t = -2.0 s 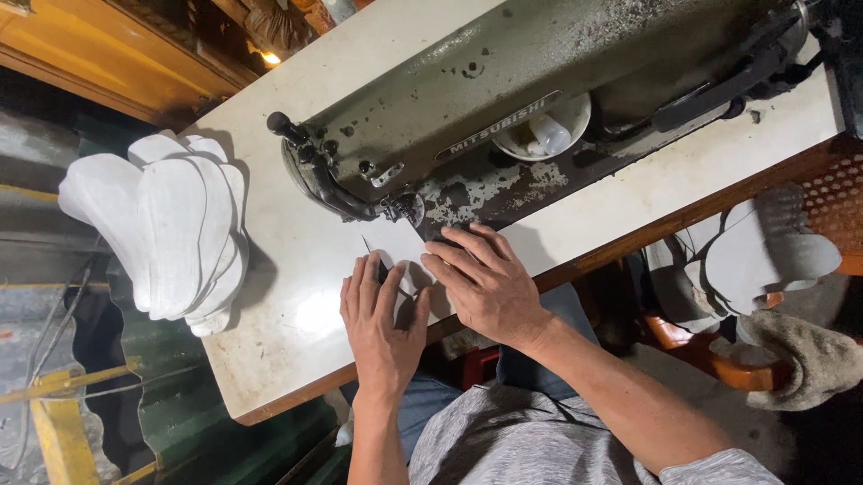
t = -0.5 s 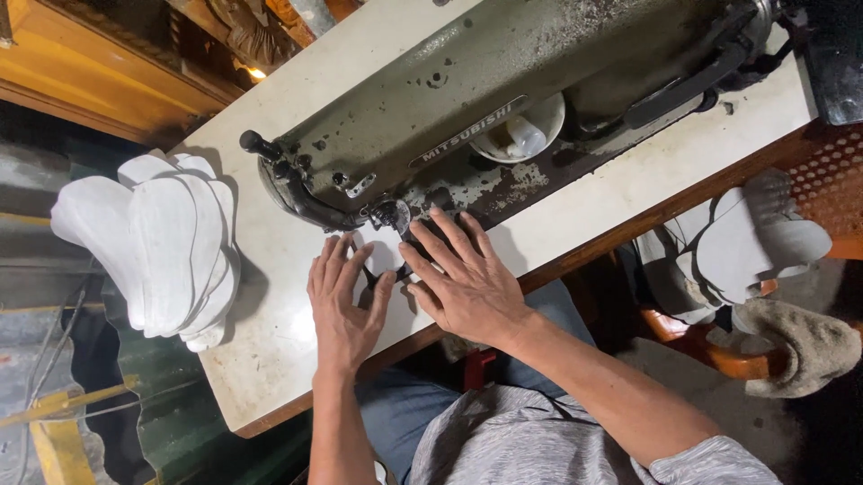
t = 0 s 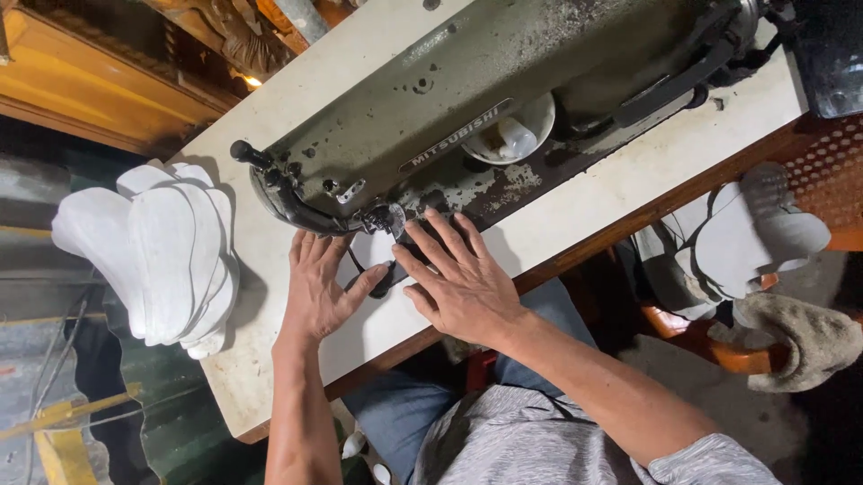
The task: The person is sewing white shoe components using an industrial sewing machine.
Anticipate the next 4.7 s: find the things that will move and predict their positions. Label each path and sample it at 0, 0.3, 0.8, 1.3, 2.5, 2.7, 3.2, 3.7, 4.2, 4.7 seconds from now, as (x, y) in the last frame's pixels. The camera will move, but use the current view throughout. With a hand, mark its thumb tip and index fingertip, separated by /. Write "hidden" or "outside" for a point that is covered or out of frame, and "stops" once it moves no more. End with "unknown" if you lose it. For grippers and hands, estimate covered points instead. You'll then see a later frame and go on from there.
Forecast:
white fabric insole piece: (374, 247) (372, 243) (367, 242) (354, 239) (311, 259) (313, 267) (348, 287) (361, 298) (386, 303) (389, 295)
left hand: (384, 273)/(356, 222) (383, 265)/(356, 216) (379, 259)/(351, 220) (370, 253)/(346, 228) (368, 273)/(351, 253) (370, 277)/(353, 257) (390, 302)/(367, 277) (393, 369)/(362, 341) (405, 389)/(398, 367) (418, 383)/(406, 363)
right hand: (407, 292)/(394, 250) (406, 288)/(393, 252) (402, 288)/(390, 248) (402, 291)/(389, 250) (403, 291)/(391, 250) (404, 291)/(391, 249) (404, 290)/(392, 249) (403, 288)/(389, 246) (416, 281)/(396, 257) (419, 288)/(395, 272)

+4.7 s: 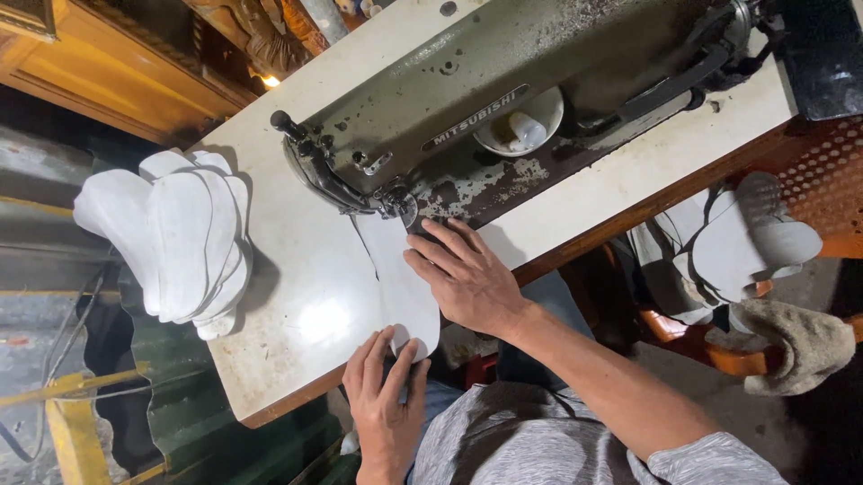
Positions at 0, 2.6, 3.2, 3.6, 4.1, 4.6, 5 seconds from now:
white fabric insole piece: (401, 276) (395, 262) (401, 253) (397, 249) (394, 247) stops
left hand: (425, 364)/(415, 343) (409, 321)/(383, 298) (428, 318)/(403, 288) (421, 313)/(399, 284) (413, 307)/(392, 280) (411, 299)/(388, 273) (409, 295)/(386, 269)
right hand: (430, 270)/(407, 254) (451, 288)/(445, 274) (438, 243)/(432, 239) (434, 249)/(433, 242) (430, 254)/(428, 245) stops

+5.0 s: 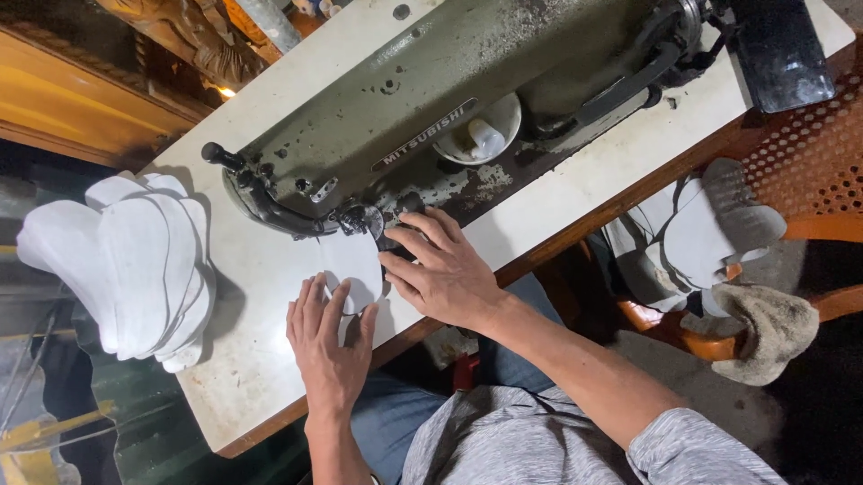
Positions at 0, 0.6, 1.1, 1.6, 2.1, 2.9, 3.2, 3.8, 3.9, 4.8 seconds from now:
white fabric insole piece: (349, 259) (349, 257) (348, 255) (352, 253) (345, 240) (344, 250) (339, 248) (337, 246) (323, 244) (286, 245)
left hand: (374, 310)/(348, 285) (371, 299)/(348, 275) (371, 295)/(347, 266) (351, 289)/(334, 259) (335, 278)/(316, 250) (352, 269)/(328, 241) (351, 266)/(324, 240) (356, 268)/(328, 246) stops
right hand: (389, 274)/(385, 257) (388, 276)/(380, 255) (386, 276)/(378, 249) (392, 280)/(387, 251) (393, 282)/(388, 255) (394, 268)/(389, 265) (384, 269)/(398, 270) (383, 261)/(387, 260) stops

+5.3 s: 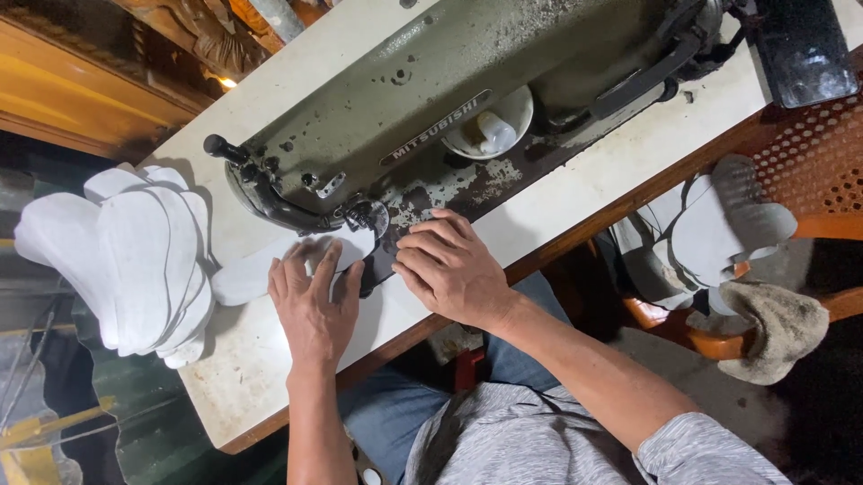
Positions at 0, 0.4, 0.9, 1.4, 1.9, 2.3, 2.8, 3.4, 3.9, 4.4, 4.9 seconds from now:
white fabric insole piece: (291, 263) (295, 269) (302, 280) (325, 275) (345, 300) (358, 294) (358, 291) (357, 279) (357, 269) (355, 263) (352, 259)
left hand: (359, 264)/(338, 245) (351, 265)/(337, 245) (352, 267)/(330, 247) (353, 312)/(317, 284) (363, 378)/(353, 349) (410, 369)/(404, 351) (404, 373)/(396, 356) (410, 355)/(403, 340) (404, 340)/(401, 320) (397, 329)/(397, 309) (396, 319)/(395, 300)

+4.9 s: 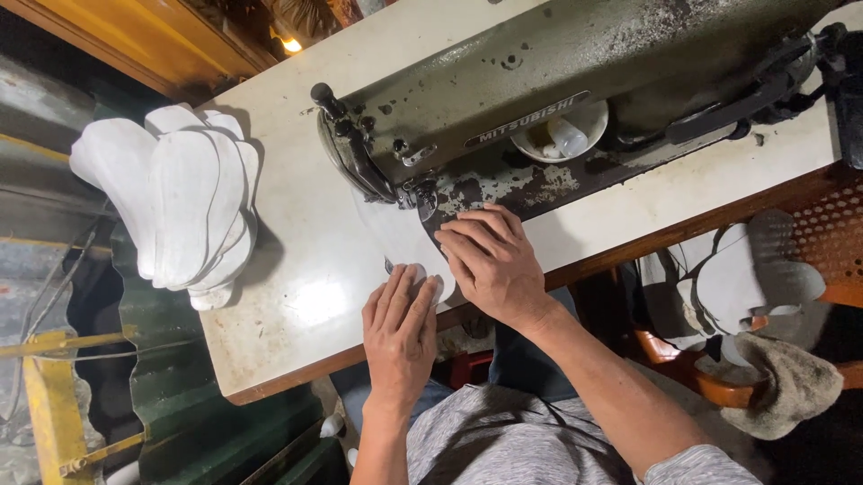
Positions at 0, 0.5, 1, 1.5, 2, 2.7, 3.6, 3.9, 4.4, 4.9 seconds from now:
white fabric insole piece: (401, 233) (398, 230) (398, 225) (398, 222) (400, 220) (404, 222) (399, 223) (399, 221) stops
left hand: (429, 301)/(435, 281) (425, 288)/(430, 265) (430, 276)/(437, 254) (429, 265)/(436, 245) (416, 261)/(424, 241) (425, 255)/(401, 223) (416, 245)/(385, 202) (414, 242)/(385, 200) (413, 236)/(385, 198) (407, 232)/(381, 195)
right hand: (446, 245)/(438, 232) (447, 243)/(436, 235) (451, 240)/(435, 231) (452, 240)/(435, 231) (446, 240)/(436, 230) (428, 250)/(429, 232) (424, 257)/(422, 226) stops

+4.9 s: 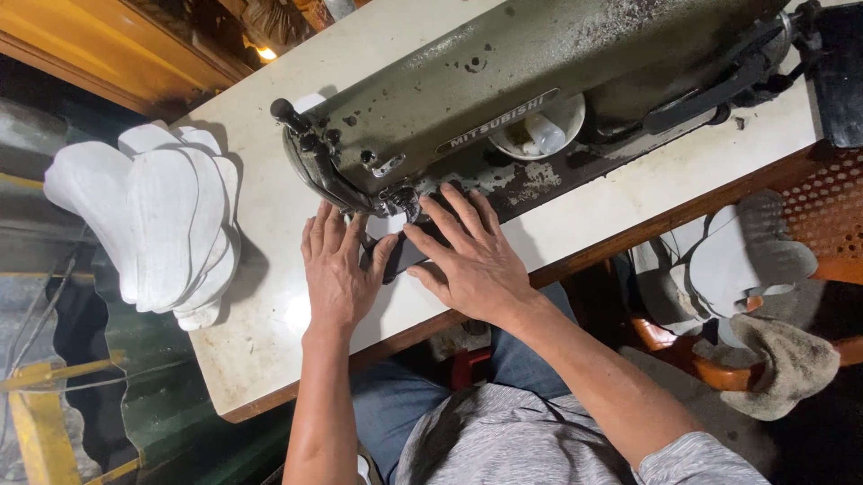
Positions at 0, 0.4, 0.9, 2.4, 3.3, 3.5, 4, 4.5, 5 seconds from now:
white fabric insole piece: (380, 225) (330, 200) (320, 218) (384, 285) (393, 277) (396, 275) (401, 268) (397, 262) (394, 258)
left hand: (393, 241)/(365, 205) (396, 240)/(367, 217) (397, 251)/(366, 225) (390, 372)/(378, 345) (403, 364)/(400, 343) (409, 358)/(404, 337) (420, 353)/(414, 331) (412, 344)/(403, 321) (407, 340)/(397, 314)
right hand: (408, 270)/(404, 229) (408, 270)/(405, 230) (407, 270)/(406, 232) (418, 264)/(413, 233) (424, 257)/(415, 233) (425, 257)/(416, 233) (429, 254)/(421, 232) stops

